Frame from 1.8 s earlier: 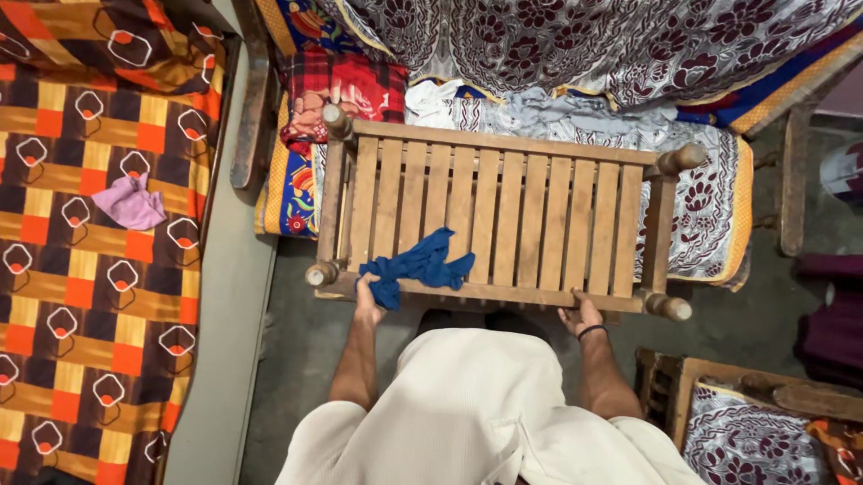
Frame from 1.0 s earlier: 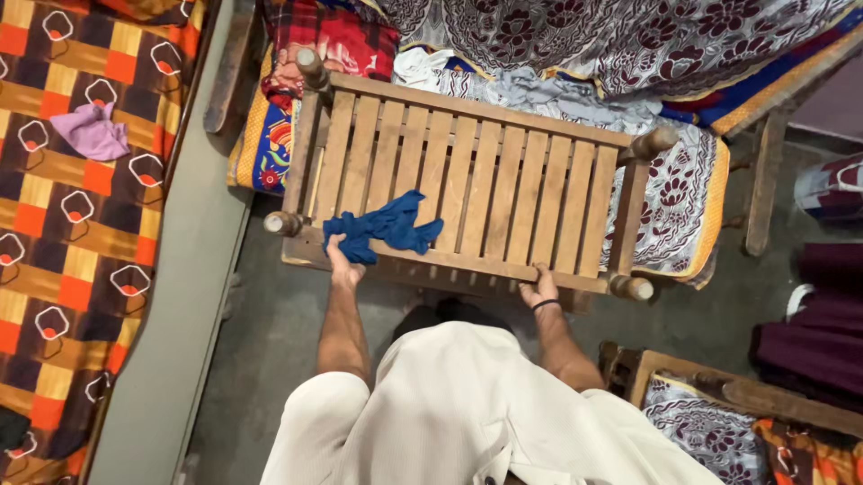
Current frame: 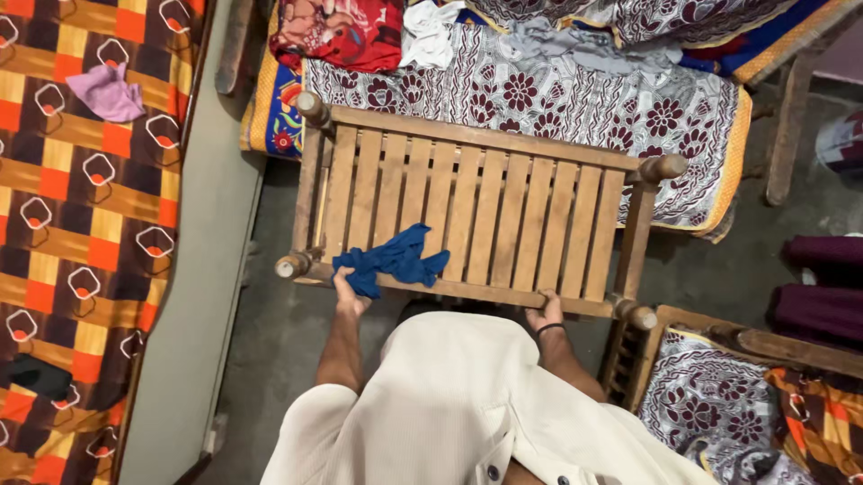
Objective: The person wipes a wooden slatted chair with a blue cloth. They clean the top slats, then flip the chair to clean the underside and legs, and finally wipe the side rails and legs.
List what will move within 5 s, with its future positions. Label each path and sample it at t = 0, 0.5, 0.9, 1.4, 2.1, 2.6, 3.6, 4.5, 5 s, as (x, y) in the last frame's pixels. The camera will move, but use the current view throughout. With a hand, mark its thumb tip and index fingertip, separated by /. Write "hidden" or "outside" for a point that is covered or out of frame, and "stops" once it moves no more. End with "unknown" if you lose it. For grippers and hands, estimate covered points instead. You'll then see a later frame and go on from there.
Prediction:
wooden slatted table: (469, 216) (480, 218) (488, 235) (486, 218) (505, 181) (517, 158) (503, 155) (518, 96) (510, 121)
blue cloth: (390, 261) (391, 262) (394, 240) (389, 181) (397, 81) (388, 78) (436, 173) (435, 110) (430, 88)
left hand: (351, 263)/(362, 256) (351, 268)/(361, 256) (351, 243)/(358, 248) (354, 166)/(363, 171) (362, 56)/(390, 67) (392, 131)/(377, 107) (424, 208)/(413, 195) (440, 128)/(418, 117) (431, 106)/(410, 92)
right hand: (542, 282)/(542, 282) (553, 285)/(553, 284) (594, 275)/(586, 271) (631, 205)/(623, 197) (669, 95)/(647, 97) (690, 39)/(669, 40) (631, 62)/(645, 56) (538, 148)/(555, 166) (536, 130)/(551, 149)

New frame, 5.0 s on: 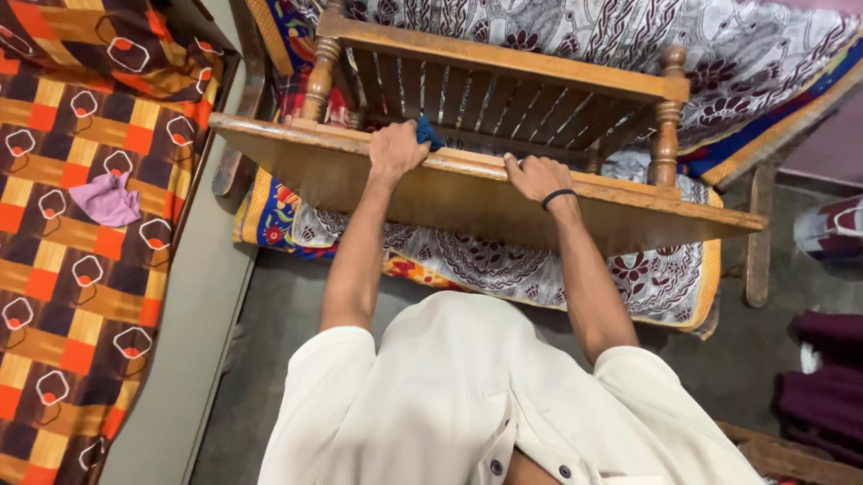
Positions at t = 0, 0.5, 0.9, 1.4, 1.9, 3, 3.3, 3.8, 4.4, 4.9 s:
wooden slatted table: (488, 155) (478, 146) (465, 142) (461, 137) (466, 139) (486, 144) (483, 151) (494, 159) (482, 211) (481, 223)
blue cloth: (427, 132) (417, 119) (419, 114) (415, 120) (418, 122) (446, 134) (455, 137) (452, 149) (441, 196) (438, 224)
left hand: (428, 144)/(413, 136) (422, 132)/(405, 125) (424, 128)/(408, 125) (419, 134)/(402, 128) (421, 132)/(406, 127) (460, 143)/(443, 138) (485, 142)/(453, 138) (493, 161)/(458, 163) (486, 219)/(464, 214) (476, 251)/(462, 240)
right hand: (508, 157)/(522, 179) (499, 148)/(516, 165) (503, 143)/(525, 160) (498, 148)/(518, 165) (498, 151)/(518, 174) (694, 180)/(702, 187) (691, 177)/(701, 192) (694, 196)/(700, 215) (692, 264)/(700, 278) (689, 294)/(694, 314)

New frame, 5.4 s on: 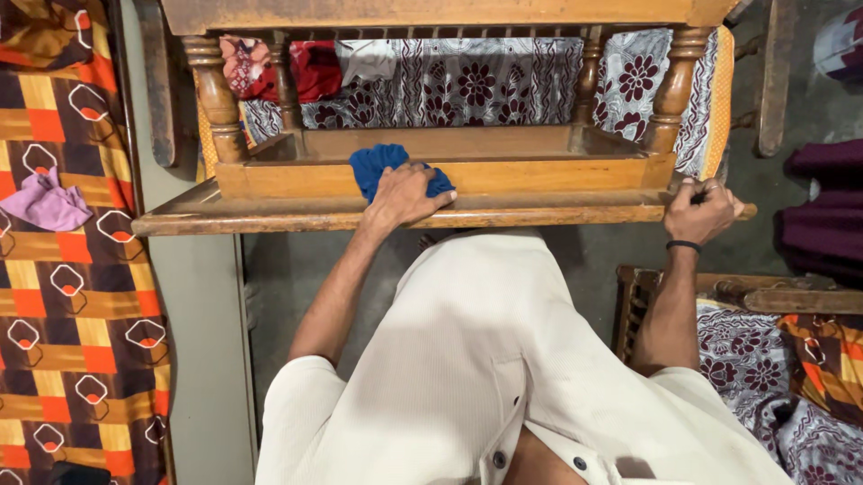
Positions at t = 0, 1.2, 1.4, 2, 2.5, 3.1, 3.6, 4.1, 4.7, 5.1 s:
wooden slatted table: (445, 139) (436, 145) (436, 138) (431, 147) (418, 147) (412, 138) (423, 139) (417, 138) (427, 144) (431, 147)
blue cloth: (391, 170) (503, 163) (429, 164) (401, 178) (387, 184) (543, 183) (475, 186) (448, 187) (597, 187) (544, 189)
left hand: (451, 198)/(432, 180) (533, 194)/(535, 184) (450, 186)/(443, 181) (435, 201)/(428, 184) (422, 211)/(416, 196) (583, 217)/(591, 201) (468, 214)/(475, 196) (480, 218)/(488, 203) (635, 221)/(643, 204) (545, 222)/(551, 208)
right hand: (689, 185)/(691, 199) (694, 189)/(700, 197) (687, 187)/(698, 193) (681, 190)/(689, 190) (725, 185)/(726, 194) (719, 182)/(721, 191) (717, 185)/(712, 197) (716, 179)/(711, 191) (724, 189)/(716, 195) (722, 185)/(716, 194)

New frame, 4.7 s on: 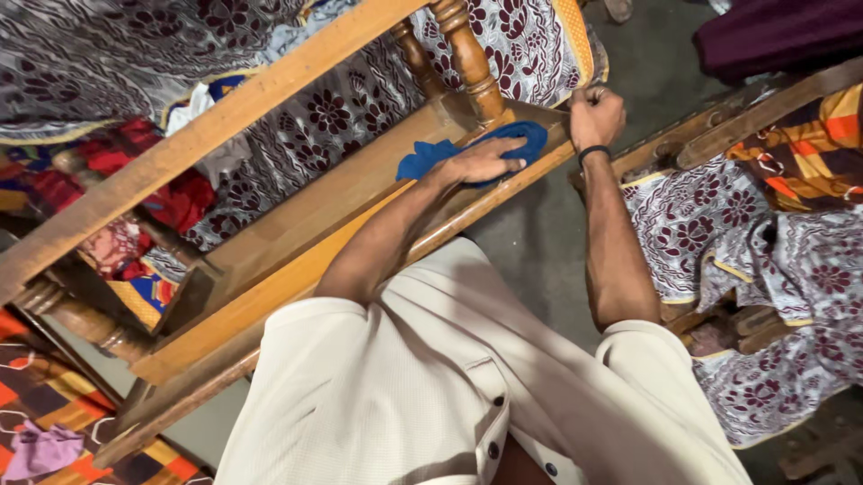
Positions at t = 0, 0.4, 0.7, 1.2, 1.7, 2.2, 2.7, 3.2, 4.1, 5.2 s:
wooden slatted table: (303, 216) (312, 210) (305, 200) (305, 203) (305, 210) (305, 207) (313, 202) (334, 197) (314, 211) (315, 211)
blue cloth: (475, 152) (425, 189) (363, 228) (343, 236) (453, 155) (437, 163) (345, 224) (360, 232) (420, 211) (529, 150)
left hand: (522, 164)/(524, 140) (442, 220)/(444, 199) (382, 257)/(383, 236) (387, 252)/(384, 231) (516, 167)/(516, 144) (470, 195)/(473, 175) (379, 246)/(378, 230) (433, 234)/(439, 226) (382, 220)/(388, 217) (529, 165)/(525, 134)
right hand: (578, 92)/(576, 99) (576, 87)/(578, 96) (572, 86)/(576, 96) (569, 87)/(577, 96) (573, 89)/(577, 101) (575, 88)/(580, 99) (571, 84)/(579, 92) (583, 86)/(591, 100) (578, 74)/(586, 85) (576, 98)/(582, 110)

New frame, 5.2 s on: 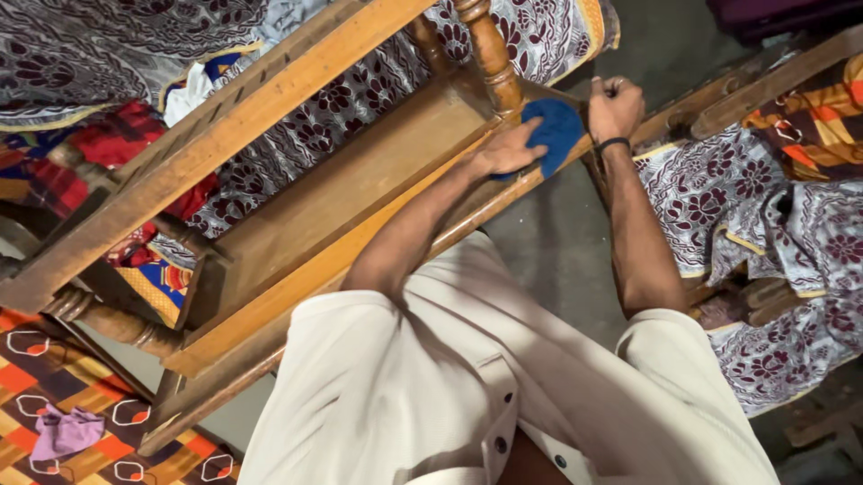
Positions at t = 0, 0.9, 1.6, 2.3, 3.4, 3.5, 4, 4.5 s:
blue cloth: (546, 135) (406, 230) (573, 122) (379, 243) (470, 156) (436, 180) (357, 230) (486, 132)
left hand: (546, 151)/(541, 118) (410, 246)/(404, 229) (578, 146)/(562, 120) (372, 272)/(374, 252) (452, 185)/(458, 163) (417, 213)/(424, 187) (368, 245)/(349, 223) (512, 145)/(512, 106)
right hand: (598, 81)/(603, 94) (600, 79)/(604, 90) (613, 77)/(613, 90) (602, 74)/(605, 86) (613, 70)/(612, 81) stops

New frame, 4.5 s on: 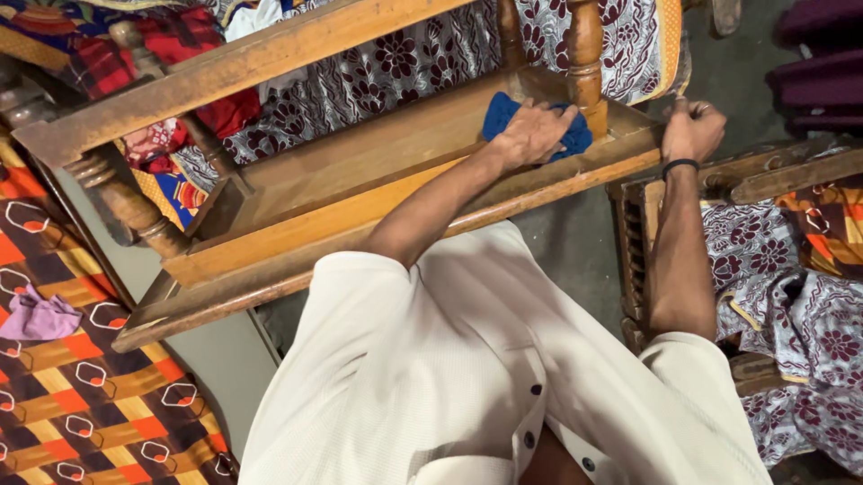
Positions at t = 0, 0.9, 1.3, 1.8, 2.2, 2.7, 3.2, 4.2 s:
wooden slatted table: (364, 145) (360, 135) (374, 119) (376, 113) (362, 125) (333, 158) (292, 208) (257, 205)
blue cloth: (537, 128) (221, 241) (243, 213) (433, 133) (382, 166) (192, 249) (257, 232) (234, 242)
left hand: (559, 148)/(571, 108) (215, 234)/(208, 221) (290, 225)/(270, 192) (467, 139)/(471, 118) (397, 189)/(379, 145) (198, 252)/(163, 226) (276, 224)/(278, 208) (93, 314)/(77, 319)
right hand: (682, 100)/(674, 112) (671, 78)/(673, 91) (677, 72)/(676, 88) (682, 69)/(683, 84) (624, 79)/(637, 75) (487, 112)/(494, 110) (313, 231)/(319, 223) (279, 250)/(240, 257)

